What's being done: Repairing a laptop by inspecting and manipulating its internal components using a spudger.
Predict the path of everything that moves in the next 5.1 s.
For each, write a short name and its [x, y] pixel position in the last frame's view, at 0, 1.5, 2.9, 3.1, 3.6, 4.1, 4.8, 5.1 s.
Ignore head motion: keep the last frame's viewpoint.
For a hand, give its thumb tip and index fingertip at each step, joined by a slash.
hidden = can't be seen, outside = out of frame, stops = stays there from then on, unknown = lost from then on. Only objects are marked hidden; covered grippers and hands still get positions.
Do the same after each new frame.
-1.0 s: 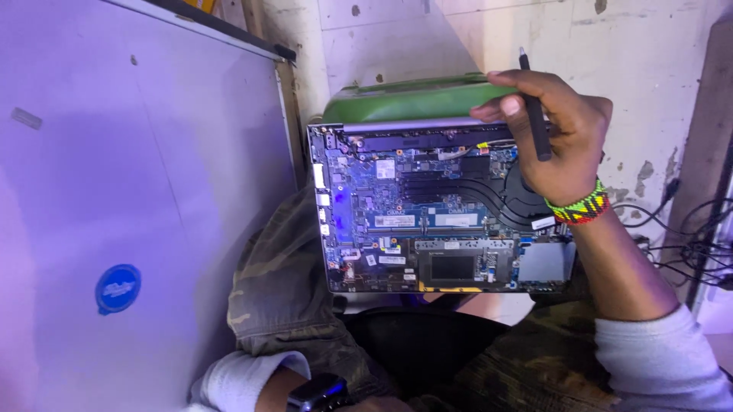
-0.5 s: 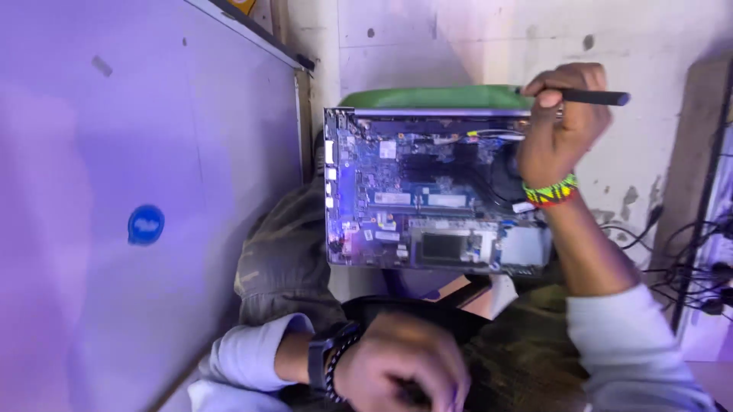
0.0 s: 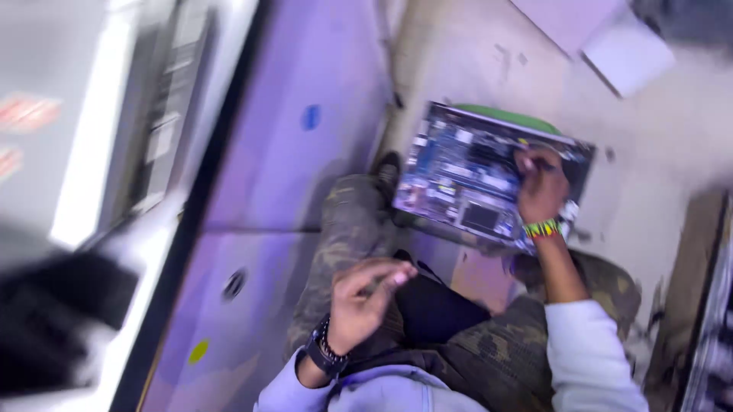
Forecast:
black spudger: [538, 164] [472, 187] [460, 172] [467, 183] [481, 175] [494, 168] [618, 232] hidden
open laptop with exposed motherboard: [493, 177] [493, 177] [493, 177] [493, 177] [493, 177] [493, 177] [493, 177] [485, 160]
left hand: [401, 274]/[409, 277] [355, 238]/[345, 209] [354, 233]/[340, 198] [354, 233]/[340, 200] [354, 237]/[339, 204] [354, 237]/[338, 205] [400, 171]/[402, 159] [406, 147]/[390, 137]
right hand: [535, 163]/[530, 159] [457, 180]/[466, 174] [449, 170]/[458, 160] [456, 179]/[465, 168] [470, 192]/[472, 182] [486, 181]/[493, 169] [630, 202]/[617, 193] [577, 186]/[577, 188]

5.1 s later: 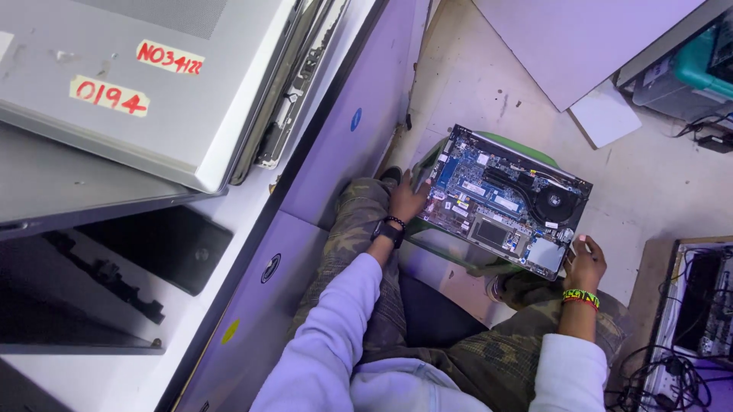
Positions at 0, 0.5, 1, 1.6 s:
open laptop with exposed motherboard: [504, 201] [507, 201] [494, 230] [486, 236]
left hand: [431, 181]/[415, 170] [439, 173]/[431, 174] [429, 199]/[423, 205] [433, 209]/[422, 196]
right hand: [581, 233]/[581, 235] [578, 214]/[571, 235] [570, 245]/[566, 268] [556, 257]/[565, 257]

